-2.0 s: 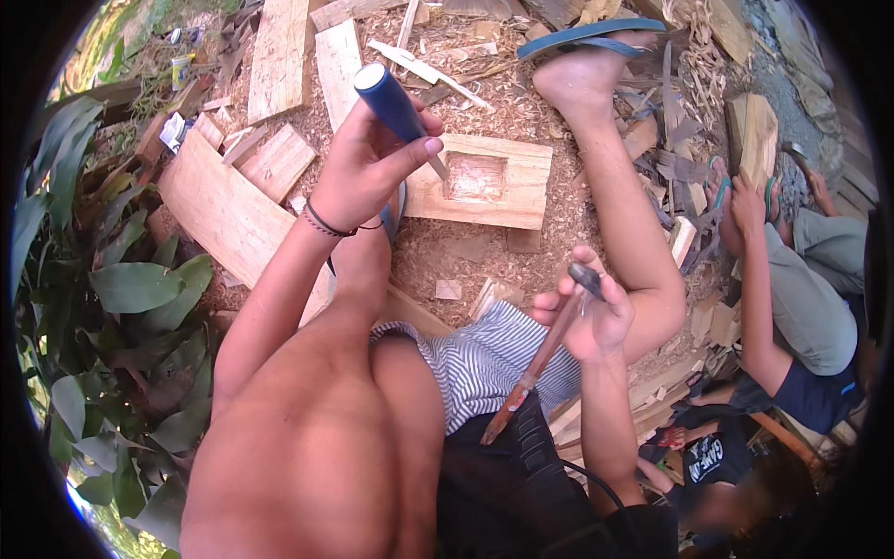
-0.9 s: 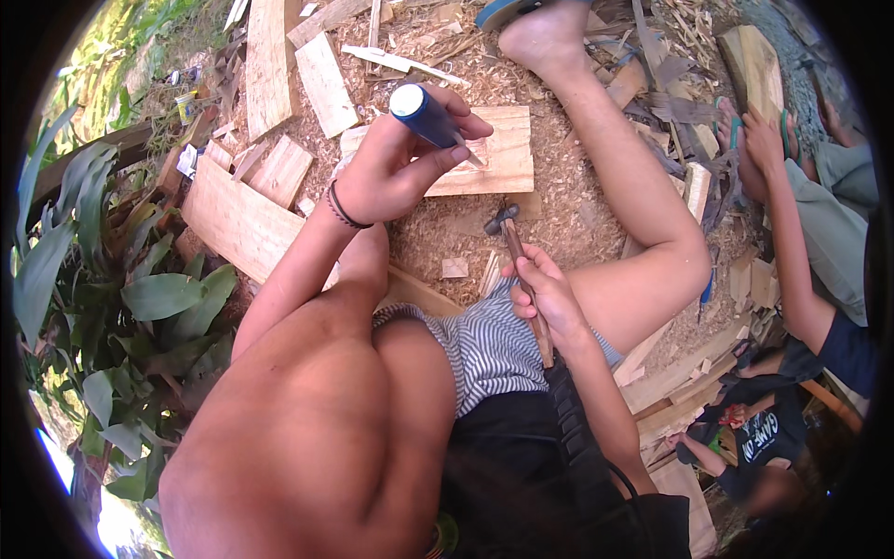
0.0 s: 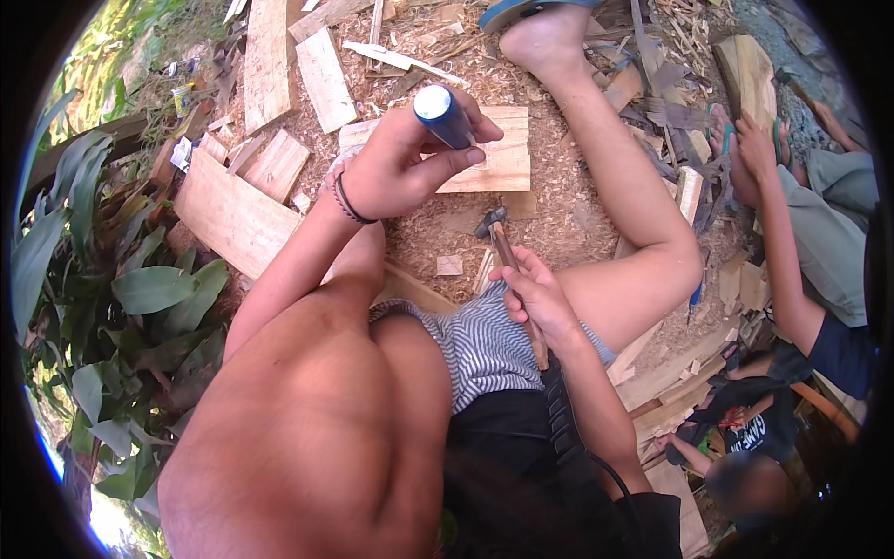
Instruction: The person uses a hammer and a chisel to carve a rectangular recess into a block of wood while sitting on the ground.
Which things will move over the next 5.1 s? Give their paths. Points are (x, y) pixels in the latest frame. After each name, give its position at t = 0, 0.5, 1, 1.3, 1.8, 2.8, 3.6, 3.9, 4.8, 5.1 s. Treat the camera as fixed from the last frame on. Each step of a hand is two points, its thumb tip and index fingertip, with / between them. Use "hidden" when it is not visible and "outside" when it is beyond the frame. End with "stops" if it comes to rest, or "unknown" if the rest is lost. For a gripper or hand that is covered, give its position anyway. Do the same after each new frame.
blue-handled chisel: (455, 130) (458, 136) (453, 136) (453, 134) (494, 155) (497, 155) (419, 183) (418, 172) (520, 163) (443, 120)
wooden-handled hammer: (515, 279) (513, 277) (513, 276) (513, 274) (611, 281) (591, 212) (605, 222) (607, 233) (678, 243) (657, 227)
left hand: (473, 158)/(483, 121) (474, 162)/(481, 133) (472, 164)/(478, 132) (472, 162)/(479, 131) (498, 182)/(510, 158) (504, 179)/(504, 151) (466, 198)/(449, 182) (463, 187)/(447, 171) (524, 179)/(525, 148) (475, 143)/(456, 132)
right hand: (506, 268)/(503, 252) (503, 266)/(502, 251) (503, 265)/(501, 249) (503, 265)/(501, 248) (593, 314)/(599, 257) (639, 251)/(652, 182) (603, 240)/(592, 202) (600, 245)/(591, 211) (604, 251)/(617, 188) (624, 262)/(632, 202)

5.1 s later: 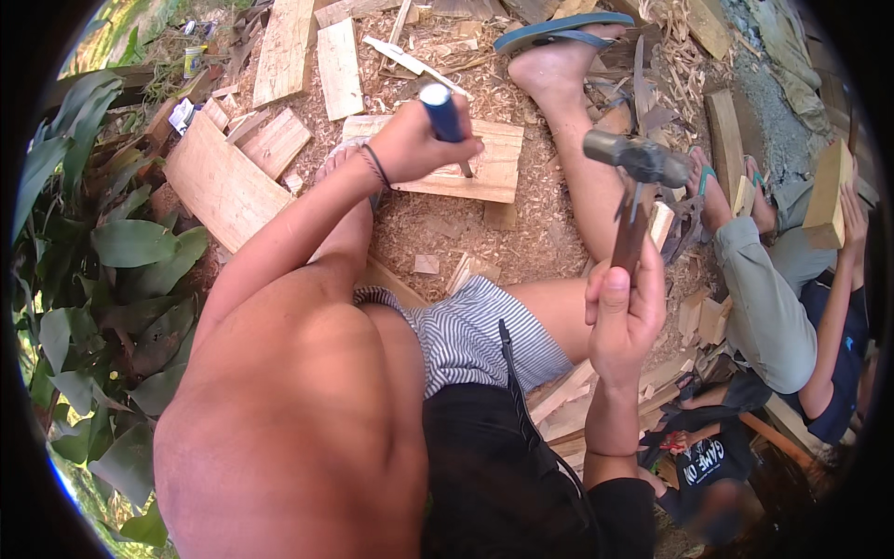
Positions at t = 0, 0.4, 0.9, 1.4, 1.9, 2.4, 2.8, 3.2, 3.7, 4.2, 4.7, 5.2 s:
blue-handled chisel: (448, 130) (367, 153) (395, 136) stops
wooden-handled hammer: (626, 247) (570, 267) (574, 267) (568, 266) (560, 265) stops
left hand: (473, 156)/(458, 143) (376, 137)/(365, 140) (417, 129)/(407, 126) (418, 129)/(408, 128) (419, 130)/(409, 127) (419, 131)/(410, 131) (418, 125)/(412, 127) (414, 124)/(408, 125) (416, 126)/(410, 128) (422, 130)/(412, 129) stops
right hand: (594, 275)/(606, 225) (563, 284)/(566, 244) (563, 283)/(570, 243) (557, 280)/(561, 241) (552, 281)/(557, 242) (545, 291)/(551, 253) (547, 281)/(553, 242) stops

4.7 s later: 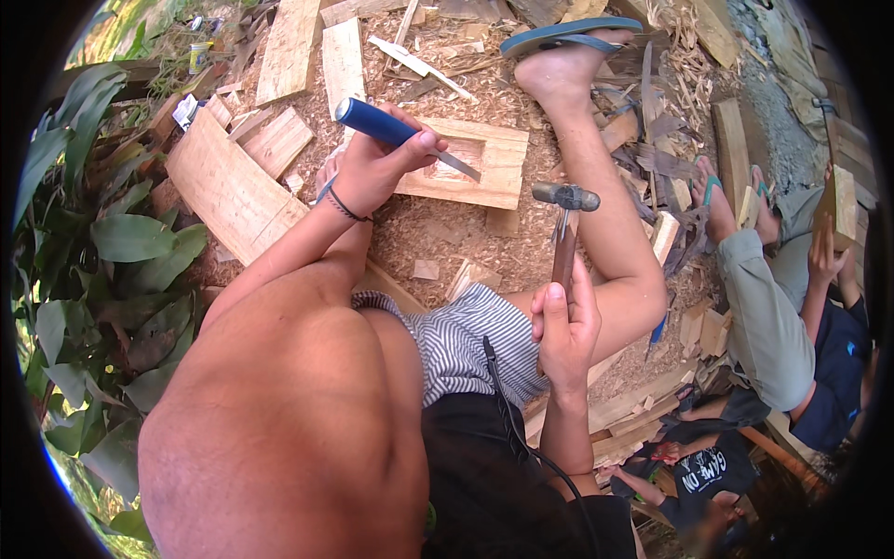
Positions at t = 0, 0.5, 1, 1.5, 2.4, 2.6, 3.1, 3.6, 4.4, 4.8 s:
blue-handled chisel: (404, 136) (402, 137) (404, 136) (487, 137) (532, 148) (534, 151) (399, 168) (390, 161) (431, 140) (428, 156)
wooden-handled hammer: (560, 266) (558, 266) (554, 264) (579, 247) (637, 212) (628, 214) (624, 252) (540, 274) (551, 261) (615, 234)
left hand: (428, 134)/(419, 131) (426, 132)/(416, 130) (437, 136)/(424, 133) (508, 168)/(489, 149) (541, 175)/(530, 146) (539, 173)/(530, 146) (433, 175)/(416, 168) (417, 166)/(399, 156) (466, 171)/(445, 150) (454, 182)/(454, 158)

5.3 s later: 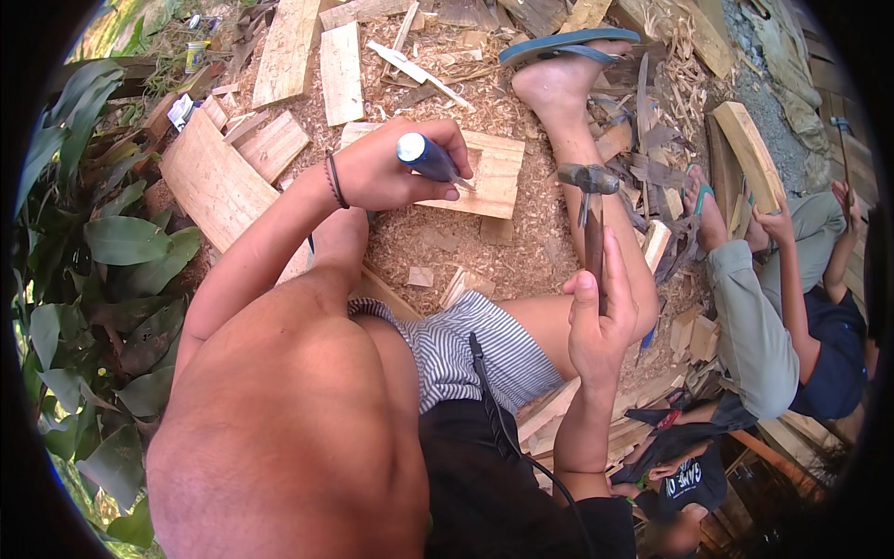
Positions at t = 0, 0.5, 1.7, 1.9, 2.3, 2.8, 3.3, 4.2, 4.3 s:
blue-handled chisel: (433, 162) (441, 157) (490, 164) (486, 168) (492, 156) (383, 158) (352, 133) (331, 158) (370, 137)
wooden-handled hammer: (592, 252) hidden (582, 231) (646, 235) (600, 209) (615, 240) (453, 287) (437, 273) (459, 261)
left hand: (455, 196)/(461, 170) (459, 195)/(467, 168) (486, 197)/(489, 167) (487, 200)/(489, 167) (490, 196)/(489, 169) (402, 159)/(392, 153) (359, 118)/(359, 120) (366, 165)/(365, 124) (375, 167)/(380, 133)

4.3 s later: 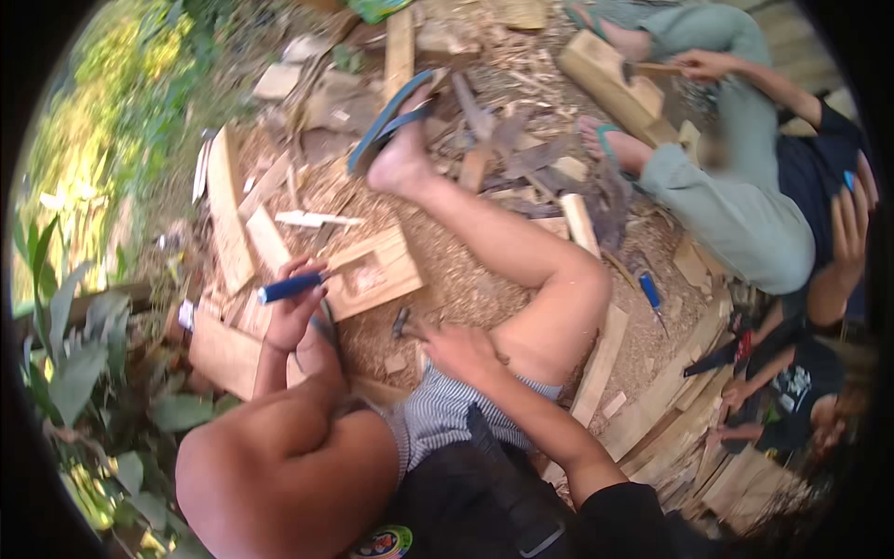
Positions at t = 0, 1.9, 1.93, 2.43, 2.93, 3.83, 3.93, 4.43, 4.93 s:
blue-handled chisel: (303, 284) (275, 263) (274, 264) (283, 267) (286, 265) (346, 265) (354, 261) (346, 261) (380, 258)
wooden-handled hammer: (426, 337) (461, 252) (456, 255) (454, 256) (454, 256) (454, 256) (457, 258) (457, 261) (427, 226)
left hand: (317, 302)/(310, 278) (293, 256)/(286, 247) (291, 257)/(284, 250) (297, 260)/(293, 257) (302, 263)/(298, 257) (365, 280)/(353, 259) (370, 278)/(359, 260) (368, 277)/(353, 265) (387, 274)/(375, 256)
right hand: (426, 349)/(424, 327) (456, 261)/(456, 240) (451, 263)/(449, 245) (391, 270)/(395, 272) (386, 238)/(390, 239) (476, 284)/(476, 249) (477, 282)/(477, 251) (470, 277)/(474, 254) (453, 273)/(453, 240)

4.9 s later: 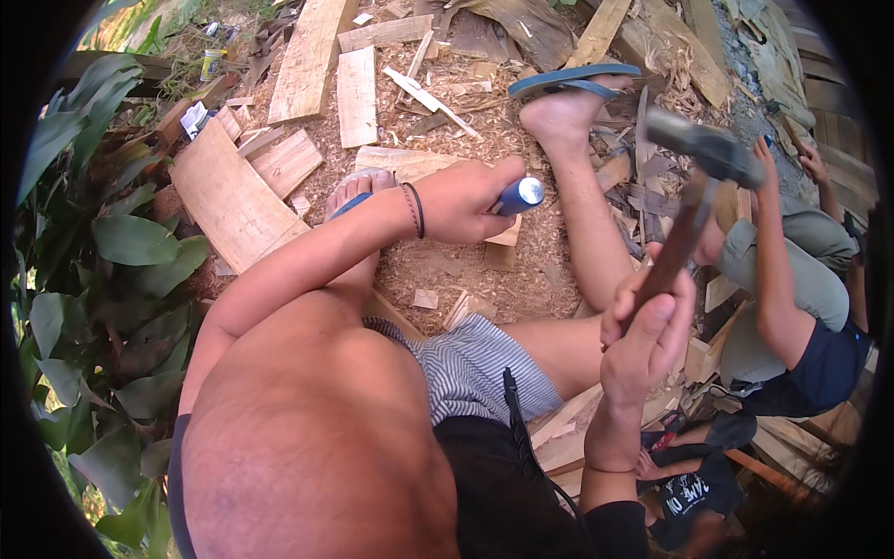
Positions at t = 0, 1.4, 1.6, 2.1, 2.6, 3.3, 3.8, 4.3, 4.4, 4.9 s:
blue-handled chisel: (513, 198) (444, 165) (455, 166) (417, 133) (419, 146) (408, 166) (478, 176) (474, 159) (464, 148) (421, 118)
wooden-handled hammer: (670, 252) (586, 282) (584, 284) (576, 283) (567, 285) (545, 284) (582, 275) (539, 255) (580, 253) (578, 262)
left hand: (507, 218)/(510, 193) (469, 190)/(457, 166) (477, 196)/(470, 171) (452, 168)/(443, 144) (441, 165)/(431, 141) (435, 183)/(436, 161) (467, 191)/(479, 178) (470, 185)/(489, 162) (465, 174)/(476, 151) (444, 150)/(442, 129)
right hand: (627, 288)/(625, 250) (588, 313)/(580, 289) (582, 315)/(576, 291) (575, 312)/(569, 287) (564, 314)/(558, 293) (538, 315)/(540, 294) (561, 304)/(571, 271) (546, 299)/(564, 257) (567, 297)/(576, 254) (561, 298)/(563, 264)

